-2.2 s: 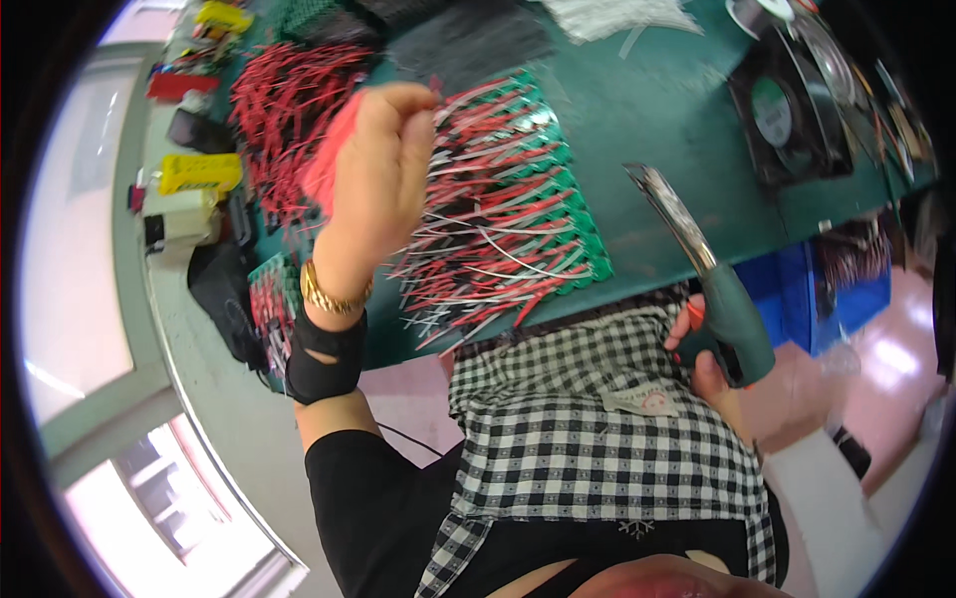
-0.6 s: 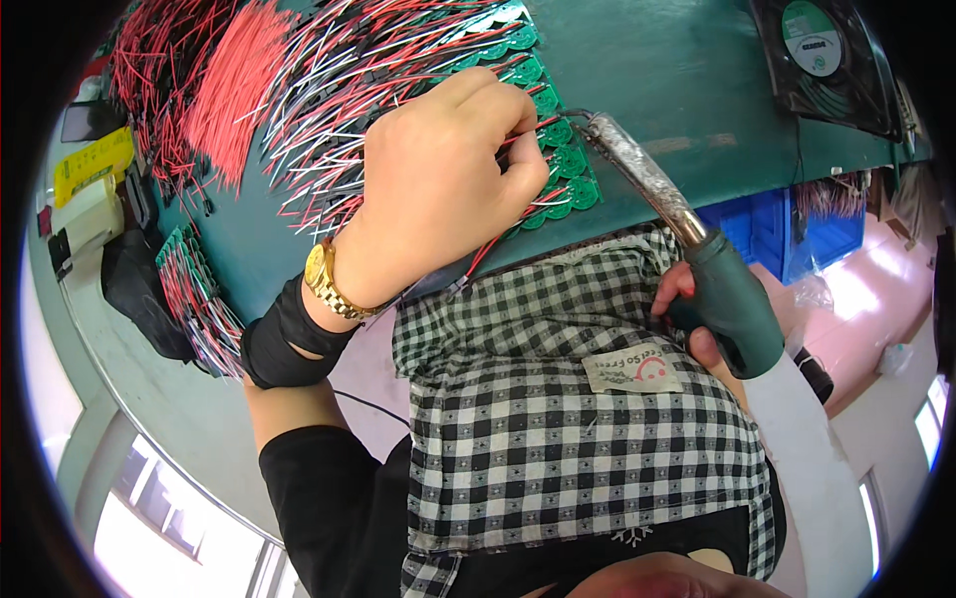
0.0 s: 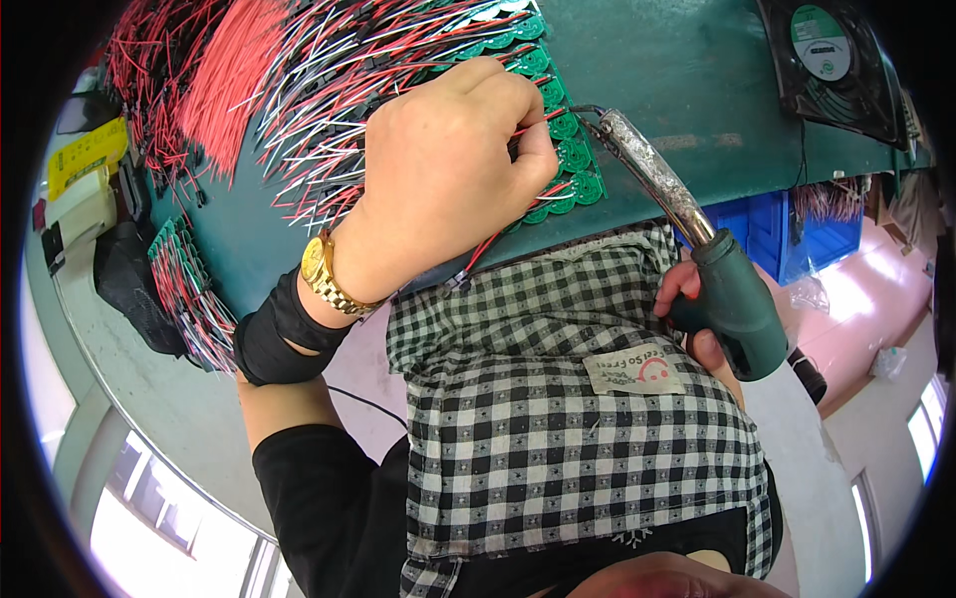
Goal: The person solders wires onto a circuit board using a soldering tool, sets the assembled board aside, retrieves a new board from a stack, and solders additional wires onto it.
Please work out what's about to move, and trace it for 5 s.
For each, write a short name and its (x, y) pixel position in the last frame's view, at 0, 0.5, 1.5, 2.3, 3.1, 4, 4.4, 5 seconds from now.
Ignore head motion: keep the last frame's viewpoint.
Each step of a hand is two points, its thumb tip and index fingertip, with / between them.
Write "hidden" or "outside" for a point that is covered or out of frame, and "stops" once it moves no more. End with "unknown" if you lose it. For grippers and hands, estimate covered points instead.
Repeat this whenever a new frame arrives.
green soldering gun: (717, 257) (705, 274) hidden (798, 231) (781, 194) (715, 269) (734, 275) (718, 262)
red wire with connector: hidden hidden hidden hidden (562, 141) (536, 142) (537, 146) (549, 138)
left hand: (518, 119)/(520, 116) (521, 131)/(516, 131) (464, 198)/(440, 197) (156, 40)/(151, 36) (562, 143)/(563, 136) (533, 134)/(531, 138) stops
right hand: (696, 344)/(690, 277) (669, 331)/(685, 287) unknown

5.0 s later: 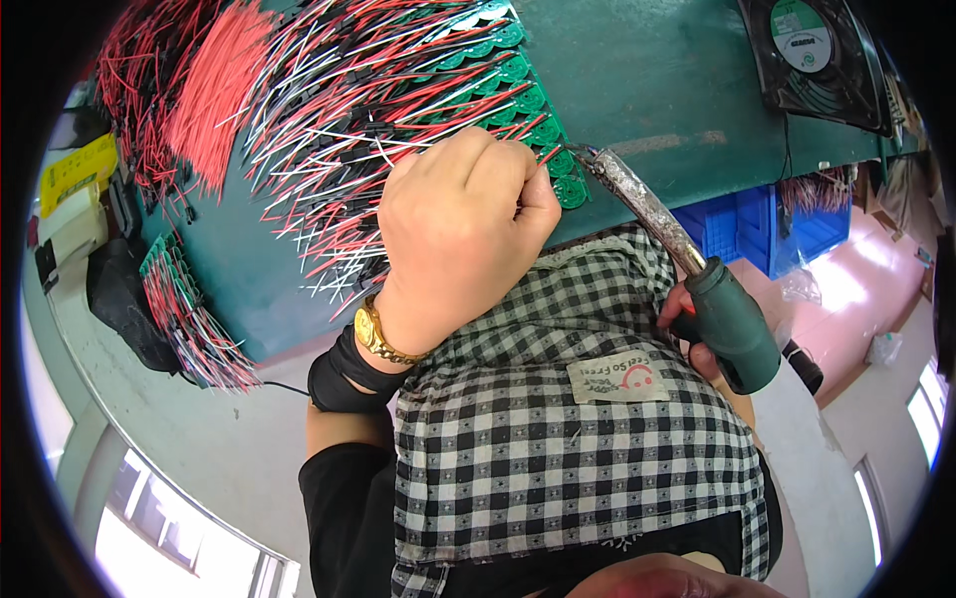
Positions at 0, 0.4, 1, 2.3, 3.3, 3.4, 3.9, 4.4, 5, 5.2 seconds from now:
green soldering gun: (708, 284) (711, 300) (746, 350) (758, 306) (732, 303) (720, 302) (707, 298) (732, 311) (717, 304) (728, 316)
red wire with connector: hidden hidden hidden (580, 297) (575, 206) (574, 203) (569, 200) (567, 197) (573, 203) (559, 209)
left hand: (518, 167)/(518, 177) (518, 167)/(515, 174) (482, 252)/(468, 266) (546, 280)/(567, 275) (560, 206)/(567, 211) (557, 204)/(564, 211) (553, 202)/(557, 209) (549, 200)/(553, 207) (556, 202)/(559, 208) (548, 209)/(552, 215)
right hand: (679, 353)/(669, 304) (677, 296)/(673, 307) (693, 425)/(690, 345) (725, 358)/(734, 289) (698, 348)/(695, 324) (691, 347)/(686, 324) (672, 342)/(678, 317) (697, 357)/(689, 334) (702, 363)/(685, 328) (688, 366)/(681, 328)

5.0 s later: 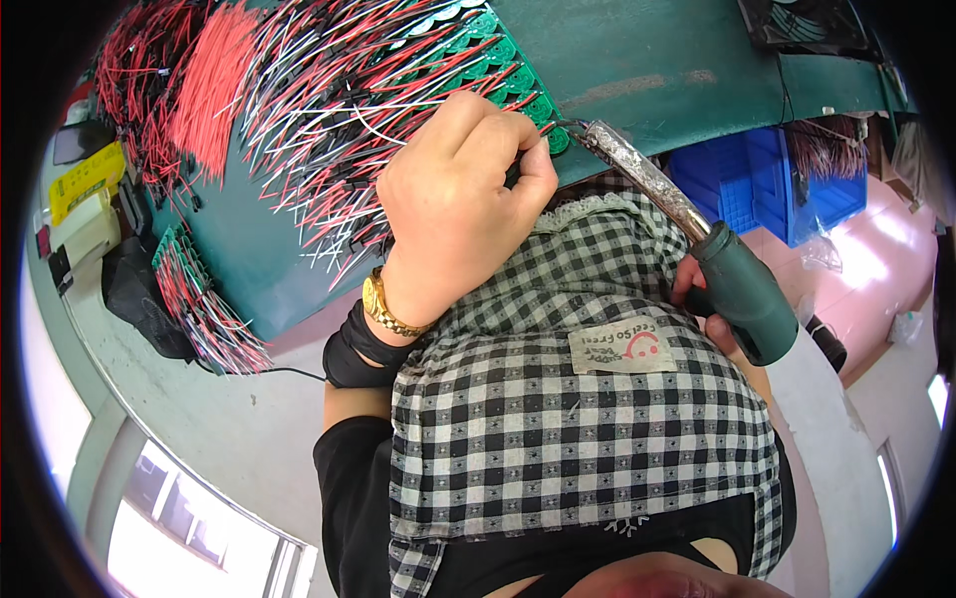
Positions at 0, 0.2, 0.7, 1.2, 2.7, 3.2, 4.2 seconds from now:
green soldering gun: (719, 248) (732, 262) hidden hidden hidden hidden hidden
green circuit panel with wires: (400, 24) (400, 24) (400, 24) (388, 2) hidden (441, 125) (474, 88)
left hand: (521, 138)/(521, 139) (513, 145)/(513, 147) (524, 113)/(530, 108) unknown
right hand: (706, 315)/(685, 278) (691, 318)/(682, 279) (913, 305)/(924, 226) unknown

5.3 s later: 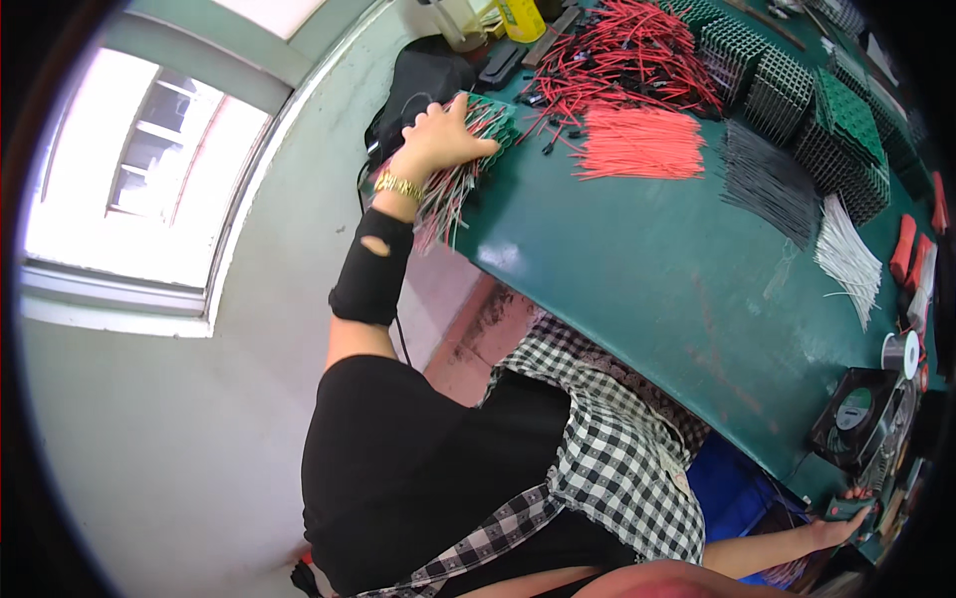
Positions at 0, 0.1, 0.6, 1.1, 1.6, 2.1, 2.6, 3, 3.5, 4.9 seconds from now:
green soldering gun: (859, 501) (859, 508) (874, 519) (877, 522) (876, 523) (866, 520) (866, 516) (865, 516) (857, 524) (873, 527)
bare green circuit panel: (847, 114) (847, 114) (847, 114) (865, 96) (790, 291) (743, 384) (744, 361) (754, 352) (737, 350) (737, 350)
bare green circuit panel: hidden hidden hidden (854, 103) (775, 295) (772, 267) stops
right hand: (867, 507)/(869, 488) (867, 512)/(869, 495) (870, 523)/(881, 500) (876, 526)/(887, 502) (873, 528)/(886, 503) (861, 535)/(875, 508) (858, 528)/(872, 501) (857, 525)/(870, 499) (851, 536)/(865, 509) (868, 532)/(881, 508)

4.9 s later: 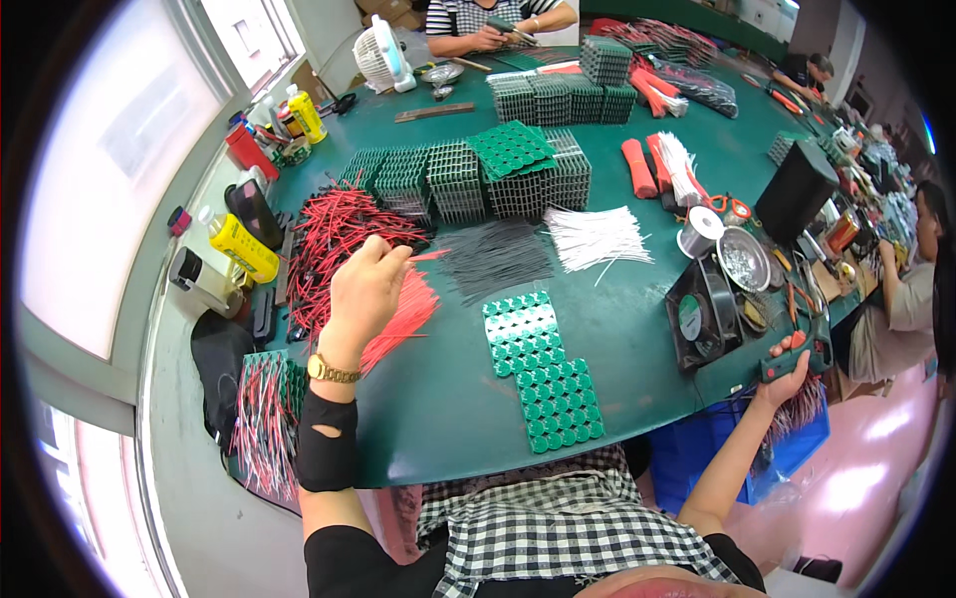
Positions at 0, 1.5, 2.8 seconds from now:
green soldering gun: (807, 347) (689, 407) (550, 339)
small bunch of red wires: (415, 259) (470, 321) (466, 305)
left hand: (405, 264)/(403, 257) (478, 323)/(481, 315) (473, 309)/(474, 303)
right hand: (806, 355)/(797, 333) (655, 444)/(660, 402) (542, 378)/(545, 370)

